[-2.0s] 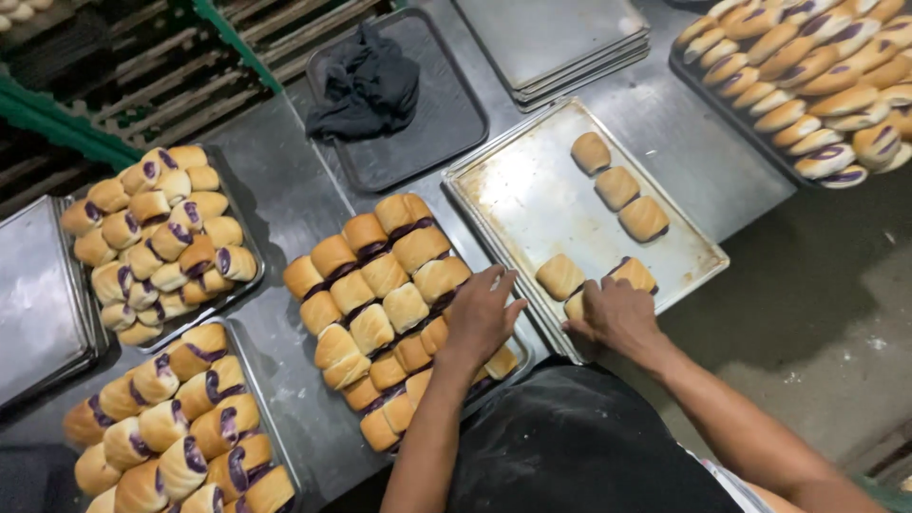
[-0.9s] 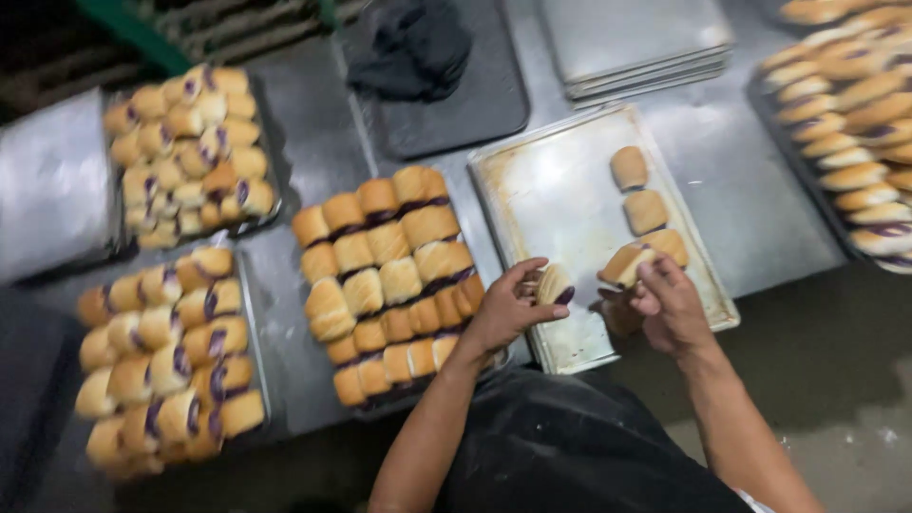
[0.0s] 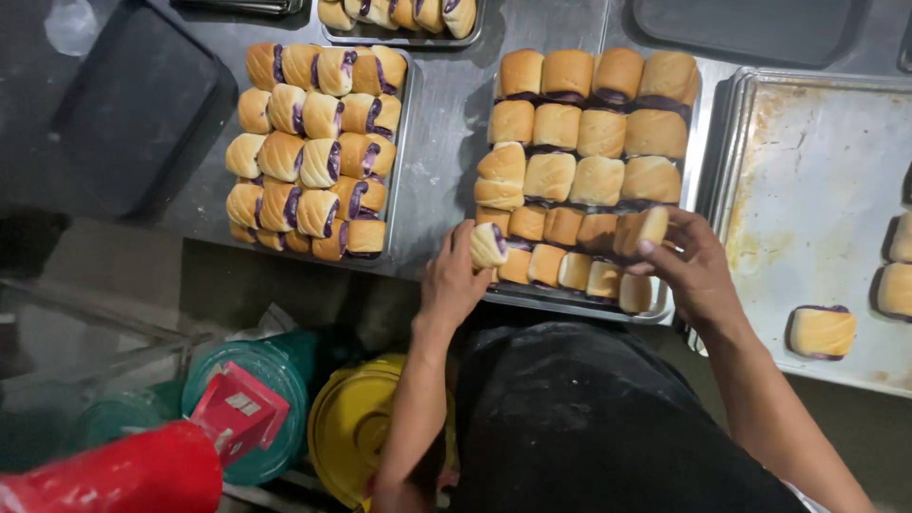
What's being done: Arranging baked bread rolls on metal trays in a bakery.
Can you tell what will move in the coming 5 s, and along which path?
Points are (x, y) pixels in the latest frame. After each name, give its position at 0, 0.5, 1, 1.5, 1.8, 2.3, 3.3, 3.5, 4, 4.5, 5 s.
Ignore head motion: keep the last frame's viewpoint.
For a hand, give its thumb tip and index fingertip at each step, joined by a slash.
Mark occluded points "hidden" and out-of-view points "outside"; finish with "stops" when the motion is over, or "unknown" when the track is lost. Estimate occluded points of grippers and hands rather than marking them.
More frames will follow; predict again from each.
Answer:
pale purple-filled bread roll: (489, 245) (495, 229) (499, 227) (493, 227) (497, 222) stops
golden purple-filled bread roll: (644, 232) (570, 239) (556, 230) (543, 222) (546, 218) (545, 216) (550, 224) stops
left hand: (489, 266)/(473, 220) (482, 252)/(493, 207) (493, 259)/(483, 211) (486, 253)/(479, 207) (493, 247)/(480, 204) (493, 245)/(480, 202) (510, 293)/(515, 255) (510, 289)/(515, 258) (529, 310)/(539, 264) (568, 310)/(584, 276) (577, 314)/(594, 275)
right hand: (648, 242)/(656, 208) (549, 252)/(572, 210) (529, 249)/(556, 202) (521, 250)/(542, 203) (519, 242)/(549, 207) (523, 241)/(548, 205) (557, 289)/(576, 256) (538, 297)/(550, 259) (574, 314)/(596, 272) (609, 322)/(619, 278) (677, 327)/(717, 300)

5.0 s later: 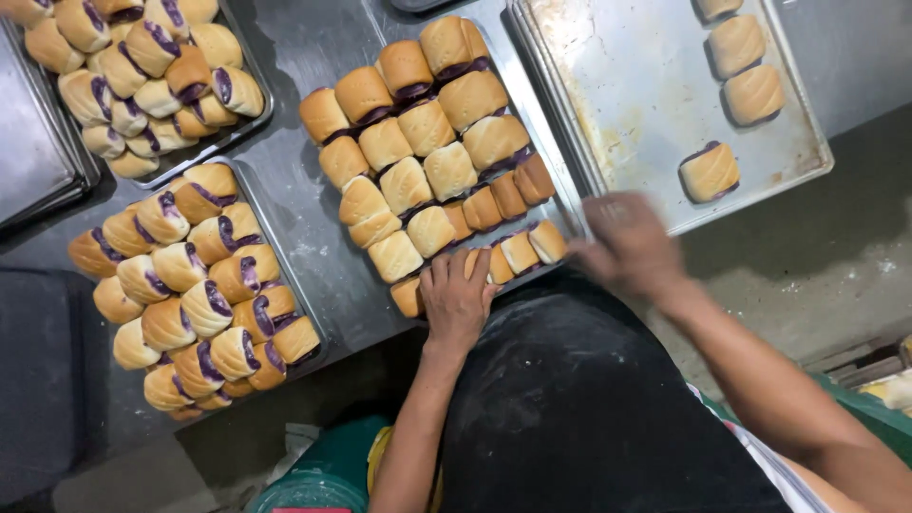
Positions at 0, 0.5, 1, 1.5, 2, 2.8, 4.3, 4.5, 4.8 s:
golden purple-filled bread roll: (708, 172) (602, 188) (461, 213) stops
golden purple-filled bread roll: (752, 94) (752, 94) (752, 94) (752, 94) (719, 138) (503, 192) stops
golden purple-filled bread roll: (737, 44) (737, 44) (737, 44) (737, 44) (737, 44) (737, 44) (417, 317) (414, 297) (418, 288)
golden purple-filled bread roll: (718, 6) (718, 6) (718, 6) (718, 6) (718, 6) (718, 6) hidden (633, 51) (506, 243)
left hand: (496, 289)/(484, 249) (444, 269)/(417, 236) (445, 255)/(430, 219) (457, 249)/(439, 212) (458, 243)/(436, 211) (464, 248)/(447, 215) (425, 321)/(400, 308) (411, 306)/(392, 295) (413, 306)/(378, 283)
right hand: (576, 246)/(588, 204) (588, 215)/(623, 157) (458, 250)/(466, 203) (648, 132)/(691, 102) (716, 164)/(740, 115) (502, 218)/(520, 178) unknown

